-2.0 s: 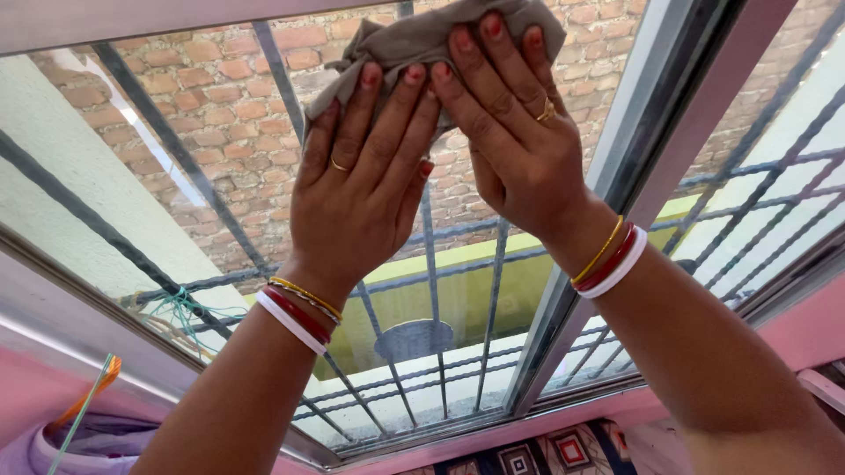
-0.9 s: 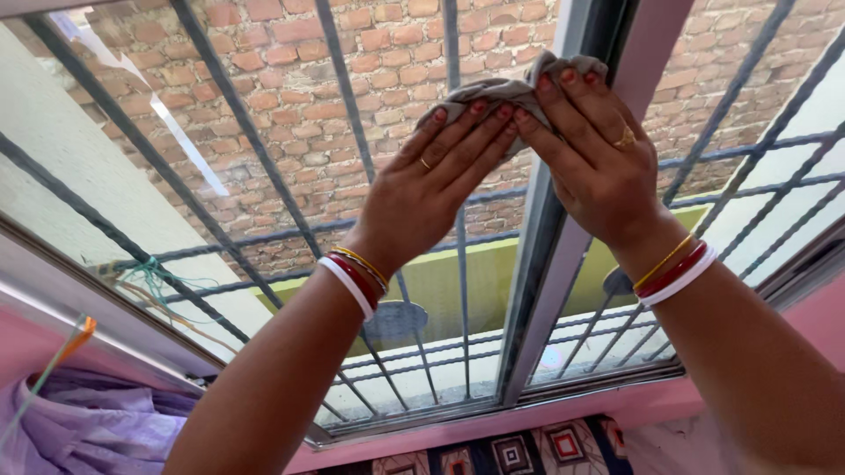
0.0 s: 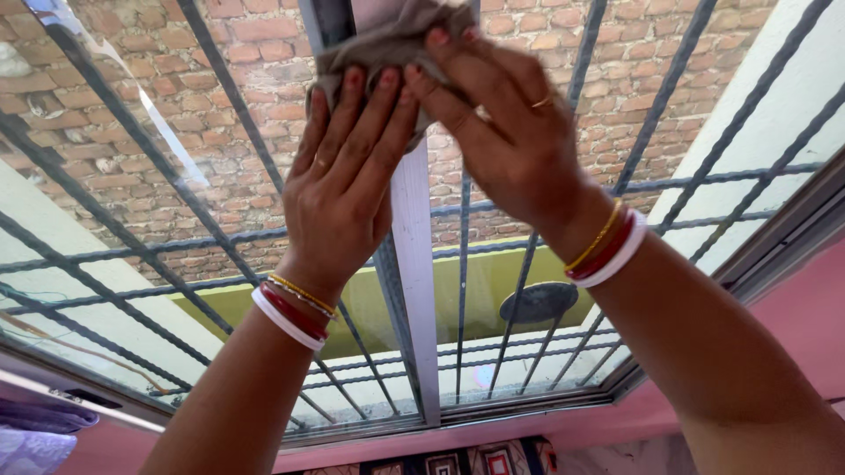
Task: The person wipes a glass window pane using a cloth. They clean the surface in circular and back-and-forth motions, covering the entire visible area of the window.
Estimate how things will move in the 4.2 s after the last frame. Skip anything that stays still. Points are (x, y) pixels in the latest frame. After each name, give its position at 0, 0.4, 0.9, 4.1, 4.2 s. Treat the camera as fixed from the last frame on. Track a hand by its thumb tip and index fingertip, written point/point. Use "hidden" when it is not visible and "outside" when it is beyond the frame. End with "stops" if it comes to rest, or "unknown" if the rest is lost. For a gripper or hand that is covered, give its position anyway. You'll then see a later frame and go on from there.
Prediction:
gray cleaning cloth: (389, 63) outside (473, 8) outside (812, 1)
left hand: (398, 138)/(415, 89) (489, 41)/outside (439, 34)/(446, 10) (784, 32)/outside (782, 33)/outside
right hand: (441, 94)/(421, 72) outside (464, 31)/outside outside outside

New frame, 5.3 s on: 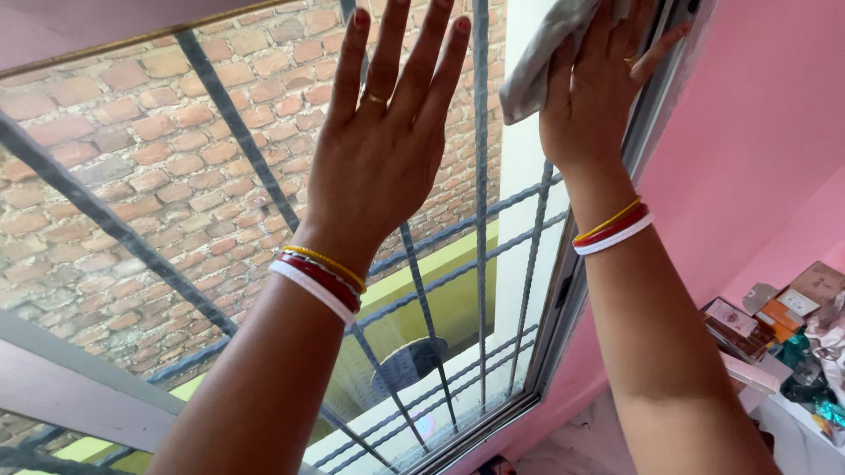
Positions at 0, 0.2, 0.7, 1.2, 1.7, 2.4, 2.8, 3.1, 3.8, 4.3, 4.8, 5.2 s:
gray cleaning cloth: (554, 46) (511, 54) (400, 87) (147, 196) (14, 165) (281, 188) (274, 262) (431, 166) (450, 184) (402, 261) (513, 185) (421, 198)
left hand: (417, 101)/(455, 22) (394, 149)/(444, 79) (37, 189)/(72, 162) outside outside (154, 271)/(134, 199) (174, 286)/(176, 218) (293, 264)/(258, 200) (386, 252)/(394, 207) (432, 285)/(421, 212) (386, 244)/(388, 181) (390, 239)/(404, 190)
right hand: (557, 39)/outside (502, 55)/outside (390, 94)/(409, 14) (190, 230)/(95, 186) (41, 256)/outside (254, 238)/(242, 160) (271, 312)/(233, 273) (394, 194)/(435, 137) (428, 228)/(422, 181) (357, 299)/(389, 234) (456, 212)/(515, 171) (405, 233)/(426, 183)

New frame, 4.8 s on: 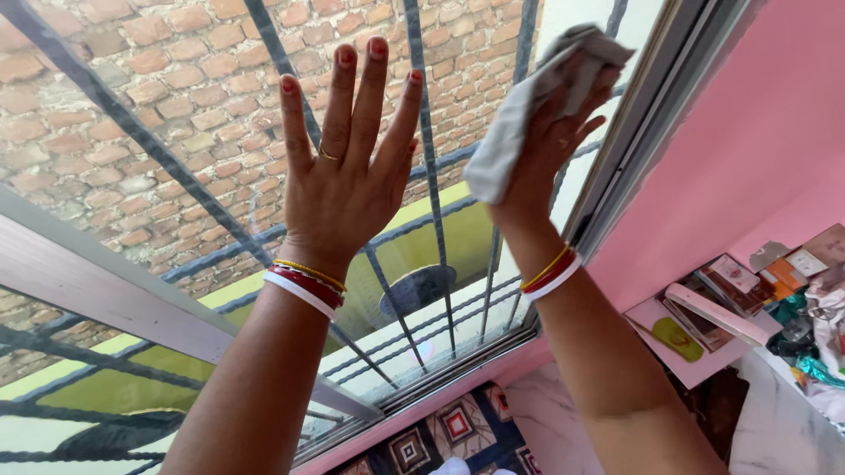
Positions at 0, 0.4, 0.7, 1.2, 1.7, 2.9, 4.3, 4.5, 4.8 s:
gray cleaning cloth: (548, 99) (445, 107) (586, 77) (512, 62) (499, 38) outside outside outside outside
left hand: (406, 152)/(413, 76) (411, 146)/(431, 88) (415, 167)/(426, 96) (384, 110)/(375, 26) (467, 110)/outside (425, 28)/outside (37, 35)/outside outside (0, 107)/outside
right hand: (480, 129)/(553, 82) (424, 148)/(453, 87) (537, 90)/(620, 54) (477, 105)/(529, 35) (454, 94)/(524, 13) outside (111, 2)/outside (220, 24)/outside (108, 43)/outside

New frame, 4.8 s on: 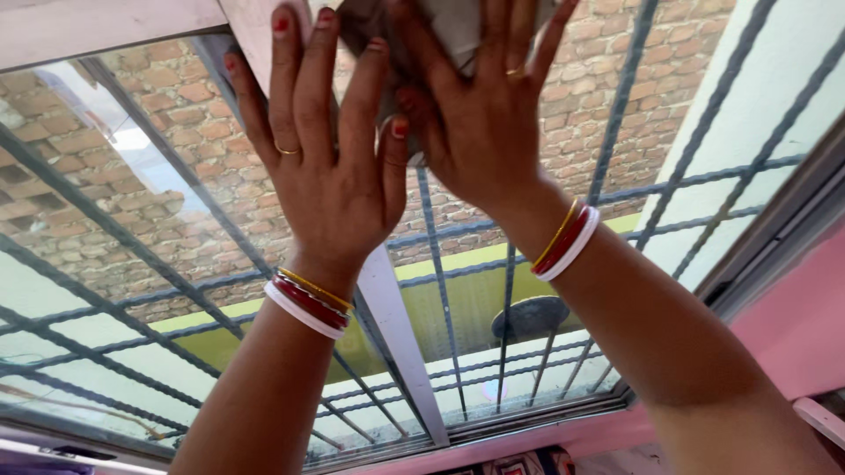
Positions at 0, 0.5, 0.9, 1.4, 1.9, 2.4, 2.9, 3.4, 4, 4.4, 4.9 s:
gray cleaning cloth: (429, 40) (421, 159) (443, 92) (455, 200) (461, 125) (593, 70) (502, 159) (740, 20) (777, 68) (685, 140) (826, 82)
left hand: (390, 114)/(378, 48) (406, 132)/(401, 84) (431, 197)/(415, 115) (405, 164)/(409, 110) (419, 208)/(413, 129) (421, 152)/(445, 95) (511, 136)/(478, 56) (627, 71)/outside (613, 85)/(650, 25) (680, 102)/(684, 32) (698, 139)/(745, 85)
right hand: (417, 81)/(425, 4) (392, 212)/(384, 165) (411, 156)/(411, 93) (429, 240)/(408, 208) (422, 180)/(424, 118) (558, 135)/(541, 85) (493, 217)/(475, 196) (686, 64)/outside (713, 124)/(733, 65) (628, 186)/(638, 146) (772, 122)/(790, 70)

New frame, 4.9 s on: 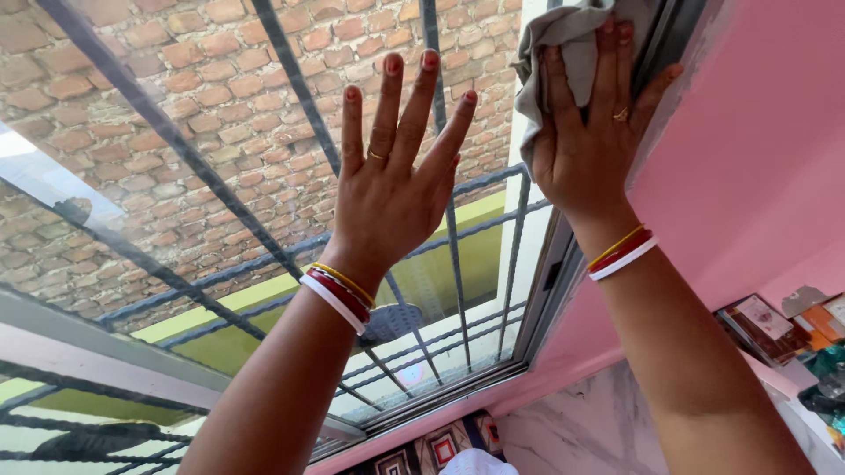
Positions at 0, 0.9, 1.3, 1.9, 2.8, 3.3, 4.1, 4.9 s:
gray cleaning cloth: (574, 73) (557, 156) (406, 264) (423, 212) (241, 249) (215, 235) (176, 318) (111, 224)
left hand: (445, 151)/(467, 93) (346, 199)/(345, 143) (349, 206)/(348, 156) (239, 260)/(182, 208) (94, 299)/(104, 246) (64, 303)/outside (61, 327)/outside (189, 247)/(144, 188)
right hand: (540, 116)/(539, 62) (523, 188)/(534, 147) (383, 291)/(382, 261) (391, 242)/(408, 199) (236, 295)/(200, 268) (221, 286)/(180, 262) (206, 356)/(175, 351) (254, 207)/(199, 170)

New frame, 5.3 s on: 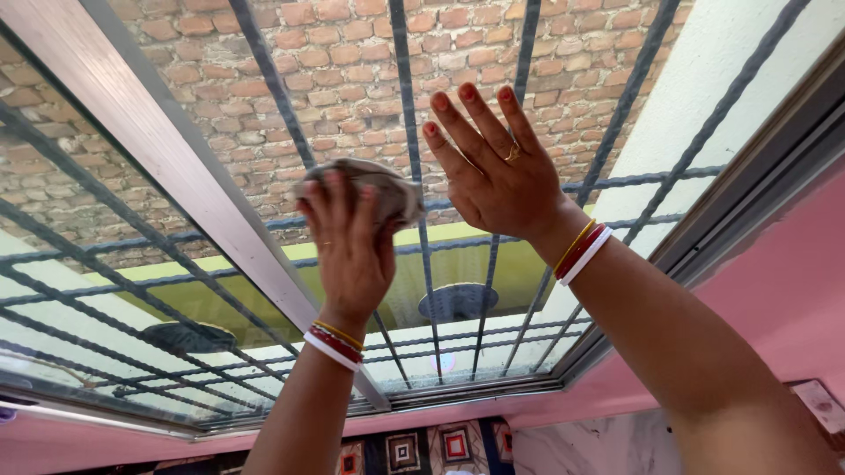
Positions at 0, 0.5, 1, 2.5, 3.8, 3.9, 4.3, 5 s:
gray cleaning cloth: (359, 195) (371, 125) (271, 97) (510, 59) outside (814, 5) outside (666, 178)
left hand: (384, 210)/(368, 178) (425, 156)/(409, 102) (307, 113)/(223, 63) (510, 91)/(577, 32) (803, 17)/outside (807, 35)/outside (751, 36)/outside (643, 203)/(698, 188)
right hand: (457, 159)/(426, 121) (459, 165)/(453, 158) (475, 103)/(453, 61) (619, 97)/(639, 44) (743, 131)/(811, 66) (759, 131)/(838, 62) (782, 159)/outside (674, 209)/(723, 172)

